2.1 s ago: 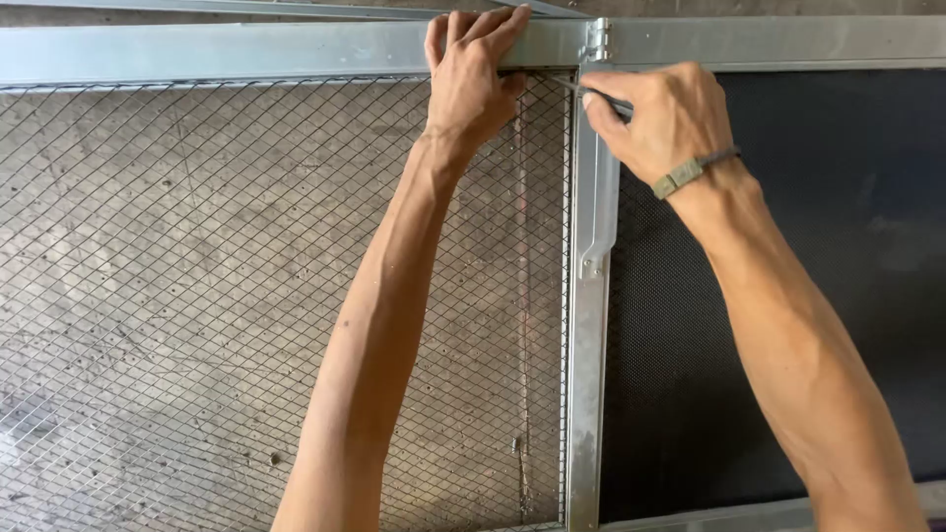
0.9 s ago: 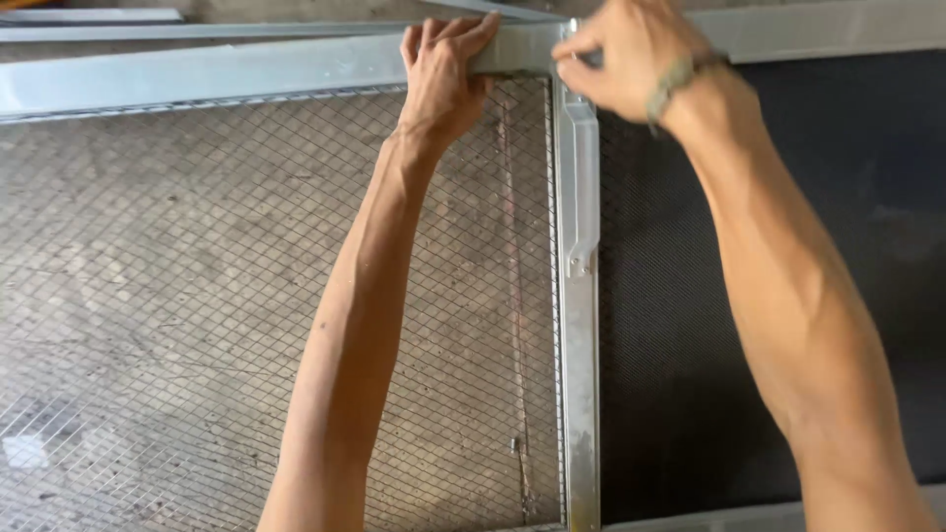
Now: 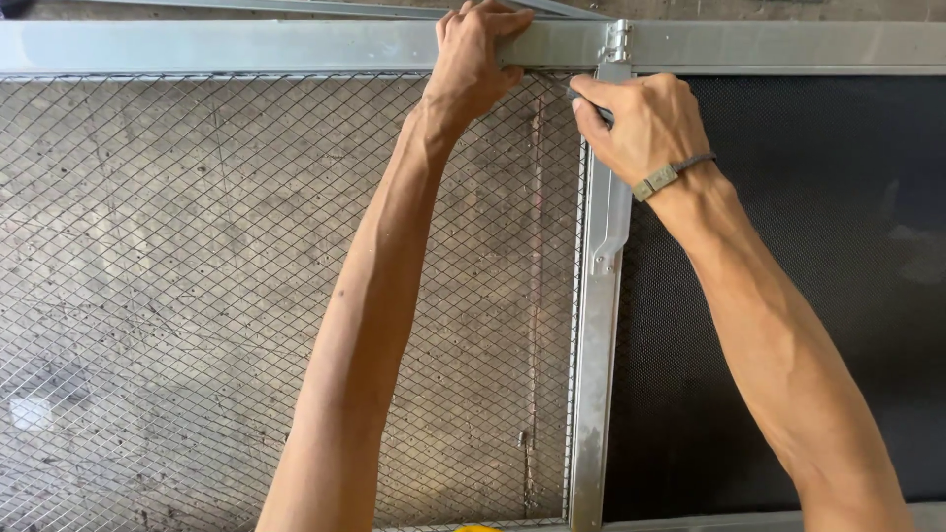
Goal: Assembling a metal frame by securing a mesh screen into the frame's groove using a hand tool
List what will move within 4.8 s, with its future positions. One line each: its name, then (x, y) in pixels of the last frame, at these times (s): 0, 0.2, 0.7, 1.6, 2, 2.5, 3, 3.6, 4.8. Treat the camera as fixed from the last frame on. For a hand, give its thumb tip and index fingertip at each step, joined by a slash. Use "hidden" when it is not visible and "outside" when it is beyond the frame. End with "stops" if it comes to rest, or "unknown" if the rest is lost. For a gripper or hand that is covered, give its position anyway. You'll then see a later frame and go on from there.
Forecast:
black-handled screwdriver: (576, 98) (571, 98) (566, 59) (546, 97) (543, 53) (525, 88) (519, 76) (488, 51) (473, 64)
left hand: (521, 78)/(527, 9) (520, 76)/(526, 10) (516, 79)/(535, 19) (498, 75)/(494, 8) (497, 75)/(511, 12) (464, 87)/(446, 12) (467, 81)/(449, 5) (458, 81)/(462, 12) (452, 77)/(456, 8)
right hand: (582, 100)/(575, 80) (574, 102)/(572, 83) (571, 60)/(564, 51) (546, 99)/(538, 79) (542, 52)/(537, 44) (528, 94)/(525, 73) (521, 78)/(522, 63) (490, 48)/(491, 57) (474, 60)/(472, 59)

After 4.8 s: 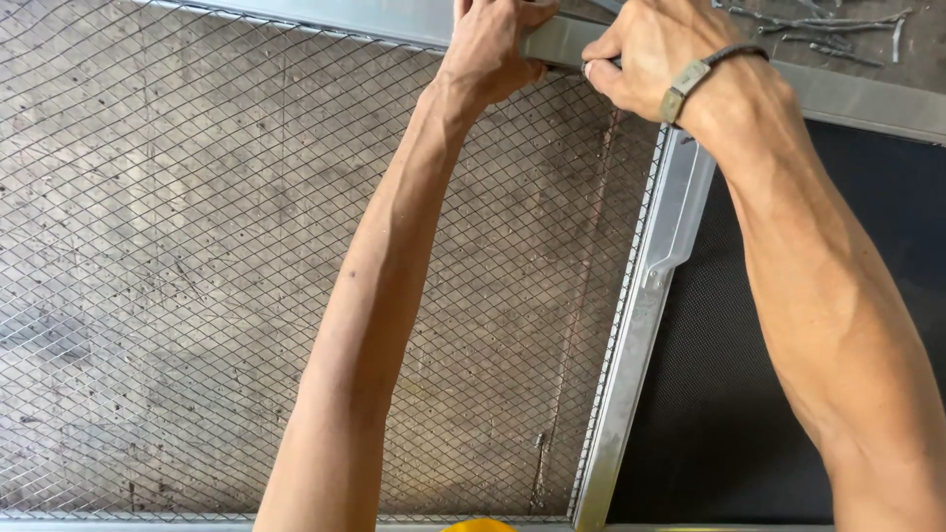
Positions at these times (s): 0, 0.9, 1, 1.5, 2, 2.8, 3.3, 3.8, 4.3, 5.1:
black-handled screwdriver: (591, 65) (576, 76) (574, 76) (578, 65) (626, 115) (682, 380) (650, 466) (656, 479) (648, 469) (634, 457)
left hand: (536, 71)/(556, 3) (515, 84)/outside (517, 81)/outside (510, 63)/(533, 0) (506, 137)/(487, 71) (543, 263)/(526, 192) (524, 378)/(501, 324) (483, 365)/(476, 328) (434, 381)/(412, 334) outside
right hand: (598, 62)/(587, 60) (575, 75)/(573, 61) (576, 76)/(570, 59) (578, 63)/(572, 48) (632, 123)/(628, 92) (682, 398)/(689, 373) (646, 489)/(659, 456) (650, 499)/(661, 471) (639, 487)/(653, 459) (627, 481)/(637, 453)

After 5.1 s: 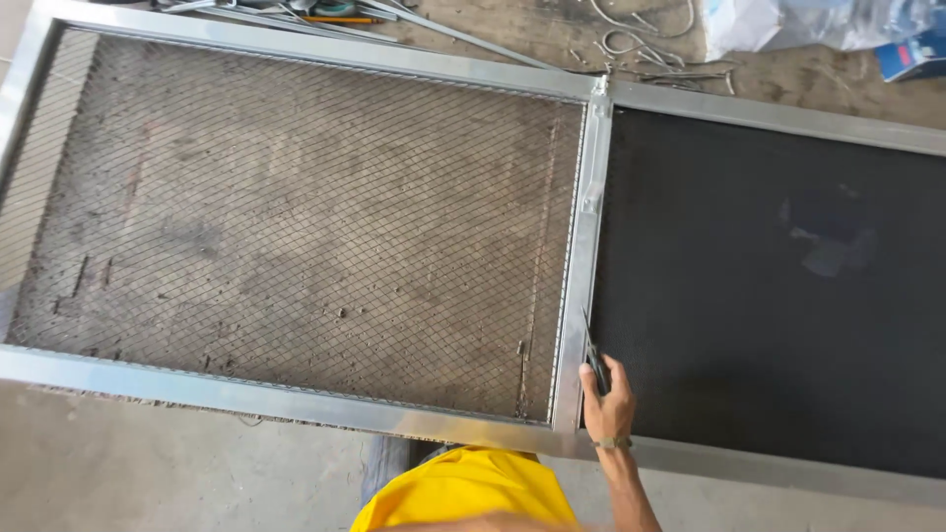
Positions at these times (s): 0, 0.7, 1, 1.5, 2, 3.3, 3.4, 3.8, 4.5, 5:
black-handled screwdriver: (593, 355) (523, 466) (500, 440) (468, 340) (444, 328) (322, 70) (326, 68) (328, 68) (344, 63) (312, 46)
left hand: (603, 480)/(624, 456) (371, 481)/(401, 477) (332, 465)/(367, 463) (312, 419)/(358, 411) (231, 435)/(328, 417) (316, 75)/(301, 32) (316, 76)/(301, 35) (305, 69)/(295, 40) (300, 60)/(290, 33) (305, 72)/(298, 41)
right hand: (587, 369)/(598, 359) (507, 464)/(515, 463) (484, 437)/(495, 436) (454, 343)/(464, 340) (430, 334)/(440, 330) (320, 71)/(320, 60) (323, 65)/(324, 59) (325, 69)/(327, 61) (343, 71)/(348, 73) (307, 48)/(314, 44)

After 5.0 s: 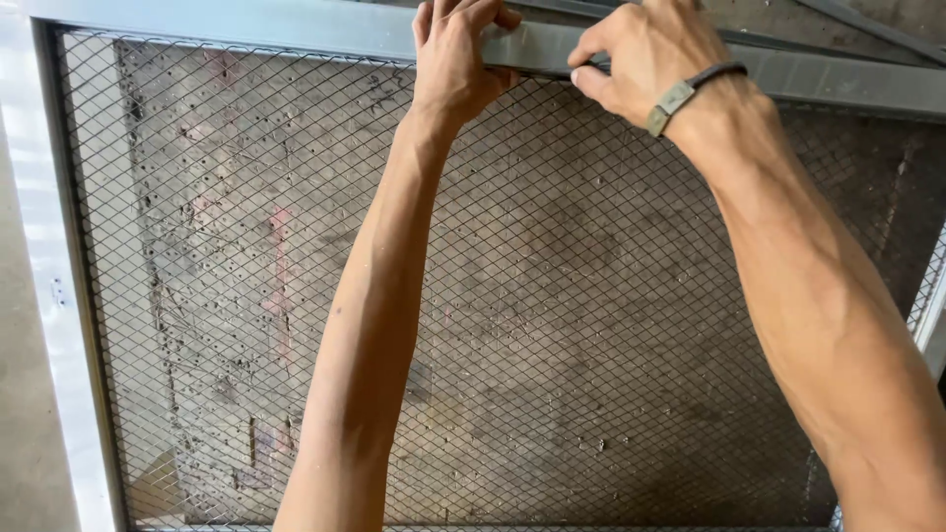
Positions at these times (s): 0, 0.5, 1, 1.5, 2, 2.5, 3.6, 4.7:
black-handled screwdriver: (584, 64) (575, 60) (563, 56) (560, 55) (608, 76) (601, 59) (642, 65) (656, 73)
left hand: (513, 79)/(511, 24) (506, 76)/(511, 26) (499, 66)/(513, 25) (504, 66)/(515, 23) (549, 86)/(509, 22) (548, 79)/(508, 12) (558, 82)/(508, 16) (559, 79)/(507, 17)
right hand: (579, 72)/(581, 55) (570, 67)/(571, 58) (553, 67)/(560, 55) (554, 62)/(558, 60) (605, 81)/(604, 64) (597, 62)/(603, 60) (638, 71)/(643, 75) (656, 74)/(661, 77)

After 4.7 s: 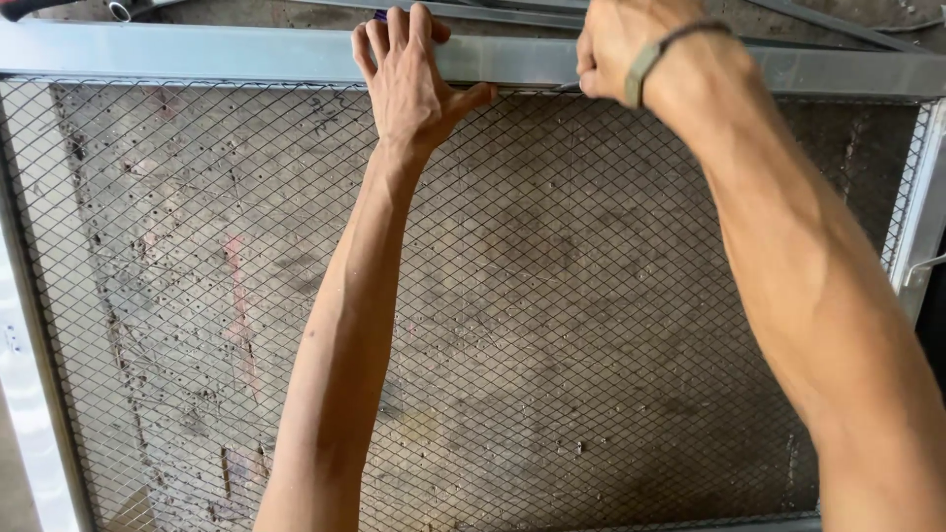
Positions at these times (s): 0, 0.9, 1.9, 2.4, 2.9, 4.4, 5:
black-handled screwdriver: (587, 83) (650, 83) (657, 76) (679, 78) (717, 84) (697, 83) (711, 91)
right hand: (586, 85)/(593, 86) (644, 91)/(648, 76) (654, 83)/(661, 73) (675, 83)/(679, 80) (711, 96)/(715, 82) (700, 91)/(705, 85) (711, 101)/(707, 98)

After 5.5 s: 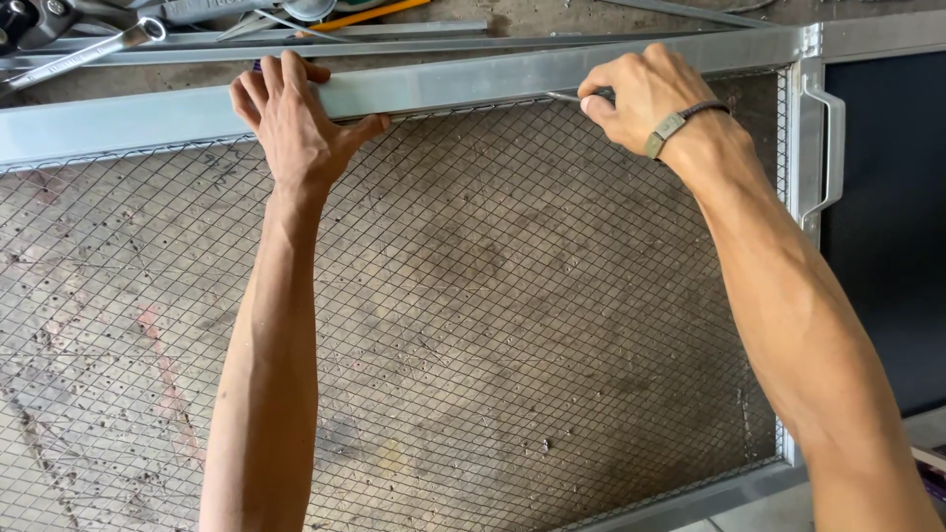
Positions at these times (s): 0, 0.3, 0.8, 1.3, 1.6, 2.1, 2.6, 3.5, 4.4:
black-handled screwdriver: (588, 99) (585, 104) (579, 124) (577, 131) (576, 132) (577, 125) (578, 98) (587, 85) (653, 202)
left hand: (394, 125)/(317, 81) (393, 125)/(318, 81) (392, 127)/(318, 80) (392, 124)/(316, 80) (390, 126)/(315, 80) (391, 126)/(316, 81) (388, 125)/(314, 84) (393, 124)/(312, 81) (382, 166)/(316, 104)
right hand: (594, 97)/(584, 100) (587, 103)/(582, 99) (583, 127)/(579, 111) (581, 136)/(577, 115) (579, 138)/(574, 120) (579, 129)/(588, 128) (581, 111)/(586, 109) (588, 91)/(578, 79) (662, 208)/(651, 185)

